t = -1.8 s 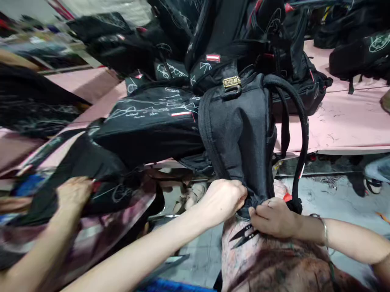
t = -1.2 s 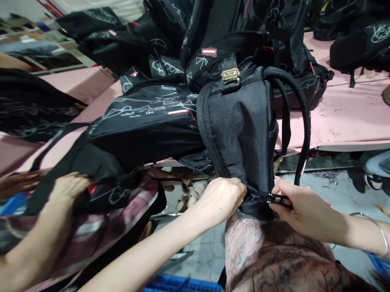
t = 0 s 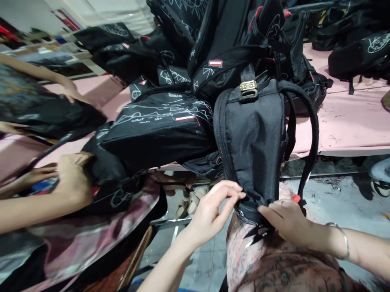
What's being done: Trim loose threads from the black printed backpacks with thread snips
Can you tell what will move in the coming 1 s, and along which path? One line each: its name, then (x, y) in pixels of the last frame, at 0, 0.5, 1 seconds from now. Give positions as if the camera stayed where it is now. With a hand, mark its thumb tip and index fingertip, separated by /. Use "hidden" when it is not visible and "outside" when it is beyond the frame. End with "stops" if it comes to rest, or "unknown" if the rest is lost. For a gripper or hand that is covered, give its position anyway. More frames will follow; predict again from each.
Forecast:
black backpack with white Success print: (253, 148) (243, 145) (244, 144)
black thread snips with red tie: (258, 233) (252, 238) (278, 207)
left hand: (234, 199)/(241, 200) (242, 197)/(239, 206) (240, 196)/(237, 205)
right hand: (268, 217)/(256, 211) (257, 220)/(254, 220) (276, 212)/(275, 210)

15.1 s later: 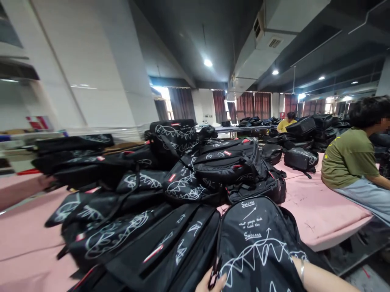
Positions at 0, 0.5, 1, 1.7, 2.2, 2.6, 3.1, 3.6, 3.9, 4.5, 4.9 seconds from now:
black backpack with white Success print: hidden (271, 286) (265, 288) (272, 277) (272, 273) (274, 271) (281, 269) (275, 282) (272, 283) (277, 282) (277, 280)
black thread snips with red tie: hidden (214, 291) (213, 291) outside outside outside outside outside outside outside outside

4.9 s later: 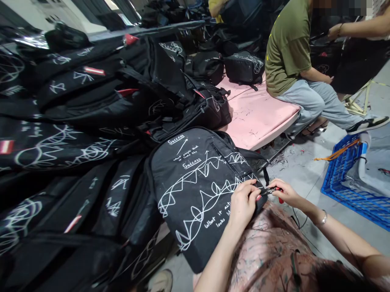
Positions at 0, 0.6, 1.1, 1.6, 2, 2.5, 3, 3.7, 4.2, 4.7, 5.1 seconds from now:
black backpack with white Success print: (202, 193) (203, 192) (203, 193) (205, 192) (202, 194) (198, 196) (197, 198) (193, 203) (200, 198) (204, 197) (205, 200)
black thread snips with red tie: (270, 190) (273, 190) (268, 190) (270, 190) (264, 193) (258, 202) (266, 221) (262, 217) (275, 191) (272, 194) (271, 180)
left hand: (257, 190)/(260, 194) (240, 206)/(241, 203) (240, 211)/(243, 215) (242, 208)/(243, 214) (240, 209)/(243, 216) (237, 212)/(242, 216) (236, 212)/(240, 218) (239, 219)/(244, 223) (263, 215)/(266, 210) (281, 229)/(283, 237) (233, 252)/(243, 227)
right hand: (271, 192)/(267, 191) (274, 191)/(269, 189) (270, 192)/(266, 190) (272, 190)/(267, 188) (266, 195)/(261, 193) (260, 204)/(256, 200) (264, 226)/(263, 220) (258, 218)/(259, 218) (271, 195)/(268, 192) (265, 197)/(265, 192) (265, 185)/(268, 190)

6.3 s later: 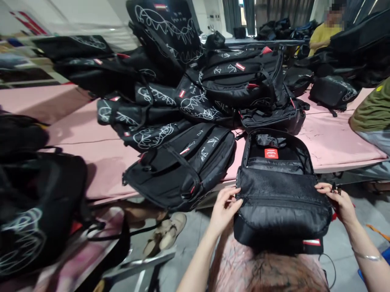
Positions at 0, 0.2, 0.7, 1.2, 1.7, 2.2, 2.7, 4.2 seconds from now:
black backpack with white Success print: (280, 191) (280, 191) (277, 190) (273, 197) (275, 197) (272, 204) (274, 196) (251, 160)
black thread snips with red tie: (335, 191) (333, 198) (331, 203) (332, 219) (328, 185) (324, 145) (311, 202) (252, 158)
left hand: (239, 201)/(241, 191) (243, 211)/(239, 191) (242, 215)/(233, 192) (232, 198)/(226, 179) (280, 187)/(271, 194) (279, 209)/(270, 215) (266, 166)/(268, 168) (239, 138)/(238, 153)
right hand: (326, 193)/(319, 192) (322, 199)/(317, 190) (319, 203)/(318, 200) (319, 218)/(324, 221) (330, 231)/(333, 242) (319, 146)/(311, 135) (311, 188)/(301, 179) (256, 152)/(248, 150)

